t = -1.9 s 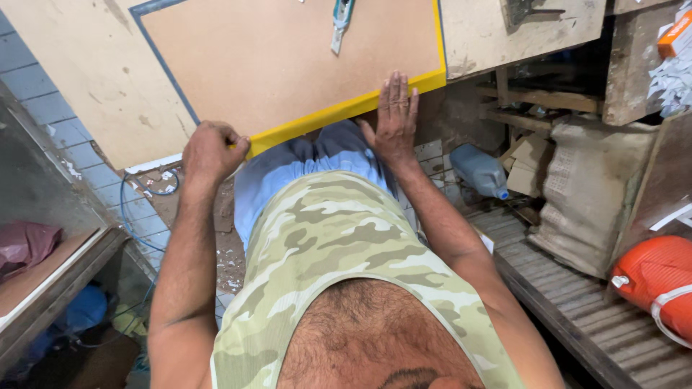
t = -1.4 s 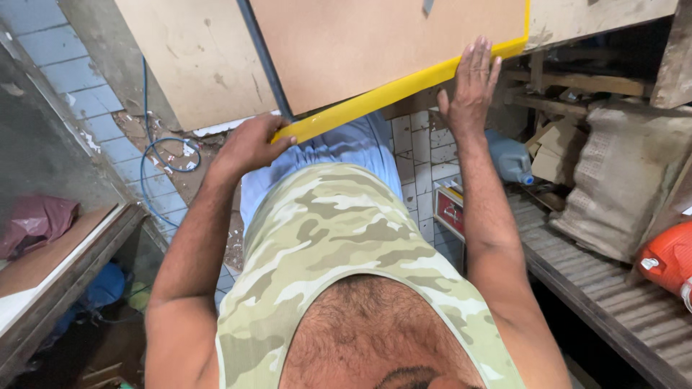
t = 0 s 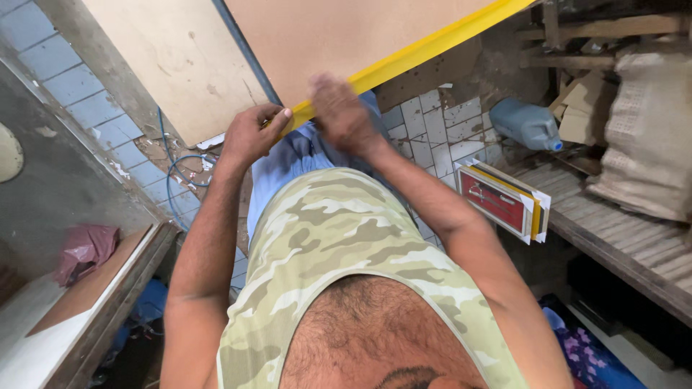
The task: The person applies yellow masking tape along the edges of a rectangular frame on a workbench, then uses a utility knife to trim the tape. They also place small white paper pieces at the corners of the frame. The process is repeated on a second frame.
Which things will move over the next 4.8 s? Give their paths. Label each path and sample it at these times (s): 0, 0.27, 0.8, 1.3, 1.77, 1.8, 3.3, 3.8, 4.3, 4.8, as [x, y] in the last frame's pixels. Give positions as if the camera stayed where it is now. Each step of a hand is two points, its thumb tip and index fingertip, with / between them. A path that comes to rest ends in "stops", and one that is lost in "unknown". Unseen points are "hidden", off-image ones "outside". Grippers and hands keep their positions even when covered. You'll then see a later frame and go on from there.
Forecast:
rectangular picture frame with brown backing: [362, 27] [348, 18] [369, 17] [377, 21] [377, 21] [377, 21] outside outside [295, 8] [261, 25]
roll of yellow tape: [270, 121] hidden hidden hidden hidden hidden [277, 46] [228, 85] [232, 87] [219, 110]
teal and red utility knife: hidden hidden hidden [278, 144] [258, 180] [257, 181] [225, 72] stops
left hand: [287, 110]/[285, 117] [288, 108]/[284, 115] [290, 119]/[285, 121] [294, 125]/[291, 123] [290, 126]/[292, 121] [290, 126]/[292, 121] [331, 78]/[304, 47] [278, 108]/[251, 81] [261, 106]/[250, 94] [273, 121]/[220, 97]
right hand: [324, 118]/[320, 86] [330, 123]/[335, 80] unknown

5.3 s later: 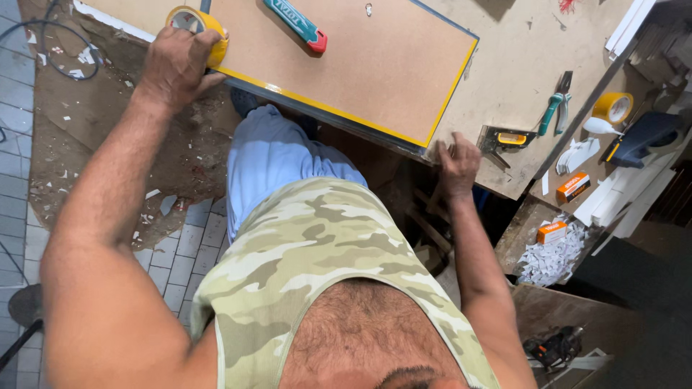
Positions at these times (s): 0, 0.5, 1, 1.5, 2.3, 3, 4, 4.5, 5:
rectangular picture frame with brown backing: [341, 54] [319, 73] [291, 104] [256, 118] [256, 118] [256, 118] [256, 118] [283, 112] [300, 103]
roll of yellow tape: [198, 35] [209, 52] [210, 110] [230, 128] [264, 142] [269, 130] [280, 121] [279, 114] [277, 115]
left hand: [225, 78]/[211, 37] [219, 77]/[223, 55] [232, 111]/[203, 92] [241, 126]/[228, 111] [279, 134]/[266, 120] [284, 124]/[279, 128] [290, 117]/[282, 114] [294, 109]/[283, 116] [292, 108]/[281, 114]
right hand: [439, 142]/[439, 130] [365, 136]/[361, 118] [262, 107]/[242, 84] [251, 89]/[265, 89] [306, 37]/[318, 40] outside outside [289, 83]/[297, 25] [286, 100]/[297, 34]

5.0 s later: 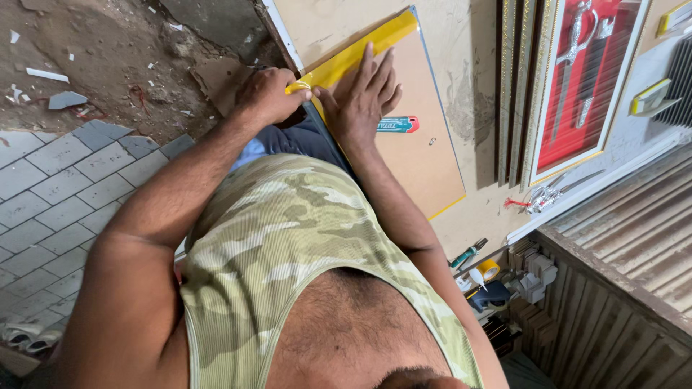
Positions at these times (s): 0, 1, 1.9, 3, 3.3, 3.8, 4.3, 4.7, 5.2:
rectangular picture frame with brown backing: [400, 140] [382, 119] [382, 119] [377, 158] [400, 153] [420, 129] [429, 158] stops
roll of yellow tape: [290, 89] [289, 98] [258, 70] [290, 94] [297, 90] [353, 107] [417, 173] [396, 32] [391, 9]
teal and red utility knife: [391, 125] [325, 116] [385, 112] [396, 141] [396, 141] [397, 127] [469, 191] stops
left hand: [310, 94]/[292, 89] [305, 93]/[295, 83] [275, 82]/[259, 59] [316, 110]/[297, 83] [318, 106]/[300, 75] [358, 120]/[366, 98] [411, 187]/[435, 163] [391, 62]/[394, 31] [388, 22]/outside
right hand: [316, 87]/[372, 48] [324, 129]/[334, 122] [375, 117]/[389, 105] [372, 80]/[370, 67] [334, 112]/[333, 90] [379, 139]/[397, 125] [420, 179]/[419, 181] [438, 191]/[434, 193] [448, 172]/[444, 173]

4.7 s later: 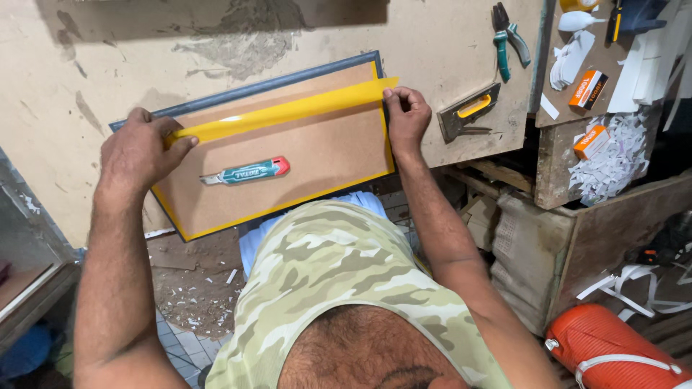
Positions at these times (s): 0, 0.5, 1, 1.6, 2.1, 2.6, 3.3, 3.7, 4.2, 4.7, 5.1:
rectangular picture frame with brown backing: [276, 146] [276, 146] [276, 146] [276, 146] [296, 147] [297, 143] [306, 143] stops
roll of yellow tape: [171, 136] [173, 118] [173, 114] [183, 108] [112, 115] [141, 122] [144, 117] [142, 119] [137, 119] stops
teal and red utility knife: [249, 172] [249, 172] [249, 172] [249, 172] [249, 172] [249, 172] [249, 172] [249, 172] [204, 169] [157, 172] [188, 185]
left hand: [194, 145]/[177, 131] [177, 127]/[166, 118] [175, 125]/[166, 115] [181, 117]/[177, 110] [152, 127]/[142, 114] [161, 129]/[161, 110] [162, 128]/[158, 106] [162, 130]/[158, 110] [164, 125]/[156, 107] [163, 125]/[156, 109] [149, 117]/[143, 105]
right hand: [390, 90]/[392, 93] [369, 70]/[372, 72] [364, 74]/[383, 58] [313, 116]/[357, 66] [356, 101]/[402, 61] [360, 97]/[404, 57] [300, 103]/[353, 74] [163, 191]/[174, 121] [230, 170]/[238, 159] [175, 167]/[190, 159] [197, 181]/[213, 172]

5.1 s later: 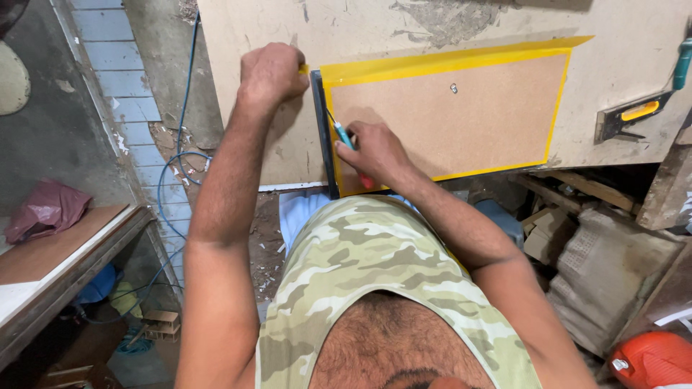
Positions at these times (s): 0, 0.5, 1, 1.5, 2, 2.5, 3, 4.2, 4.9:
rectangular picture frame with brown backing: [443, 121] [443, 121] [441, 114] [436, 119] [437, 117] [432, 121] [424, 107] [365, 98] [427, 107]
roll of yellow tape: [298, 71] [284, 53] stops
teal and red utility knife: [347, 143] [370, 116] [561, 34] stops
left hand: [299, 77]/[295, 65] [312, 67]/[305, 33] [355, 86]/[352, 77] [339, 79]/[330, 77] [332, 83]/[331, 80] [329, 83]/[326, 82] [331, 73]/[325, 67] [379, 160]/[386, 128] [386, 160]/[394, 130]
right hand: [339, 143]/[351, 136] [367, 124]/[374, 87] [421, 93]/[425, 66] [513, 53]/[522, 47] [371, 82]/[361, 71] [548, 52]/[556, 31] [526, 53]/[561, 25] [673, 76]/[638, 64] outside

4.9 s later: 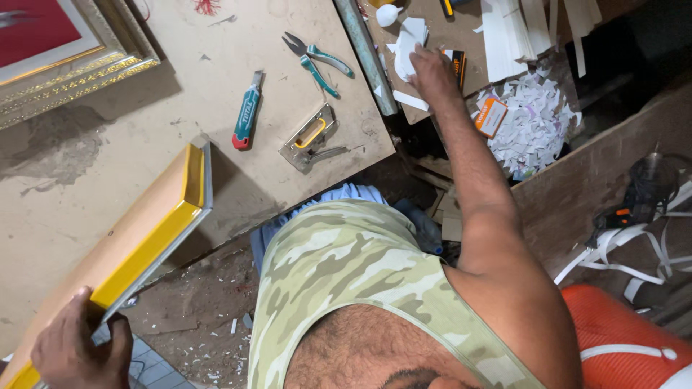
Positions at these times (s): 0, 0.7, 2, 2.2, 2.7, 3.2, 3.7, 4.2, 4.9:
rectangular picture frame with brown backing: [114, 259] [30, 292] [46, 266] [48, 268] [75, 313] [129, 269] [124, 272] [134, 271] [139, 268]
metal staple gun with yellow handle: [310, 138] [310, 138] [310, 138] [310, 138] [310, 138] [310, 138] [310, 138] [257, 182] [218, 210]
white paper corner piece: [412, 38] [403, 35] [150, 130] [154, 144] [209, 197] [232, 196] [230, 188] [234, 185] [237, 183]
left hand: [114, 316]/[89, 297] [156, 176]/[130, 175] [139, 151]/[121, 144] [153, 162]/[131, 153] [179, 261]/[131, 236] [205, 258]/[190, 237] [239, 201]/[224, 189] [241, 196]/[227, 189] [242, 192]/[229, 185]
right hand: [410, 80]/[413, 55] [396, 58]/[398, 54] [173, 126]/[171, 107] [175, 141]/[163, 124] [220, 206]/[218, 184] [248, 200]/[240, 196] [258, 190]/[238, 185] [295, 179]/[295, 164] [253, 196]/[268, 186]

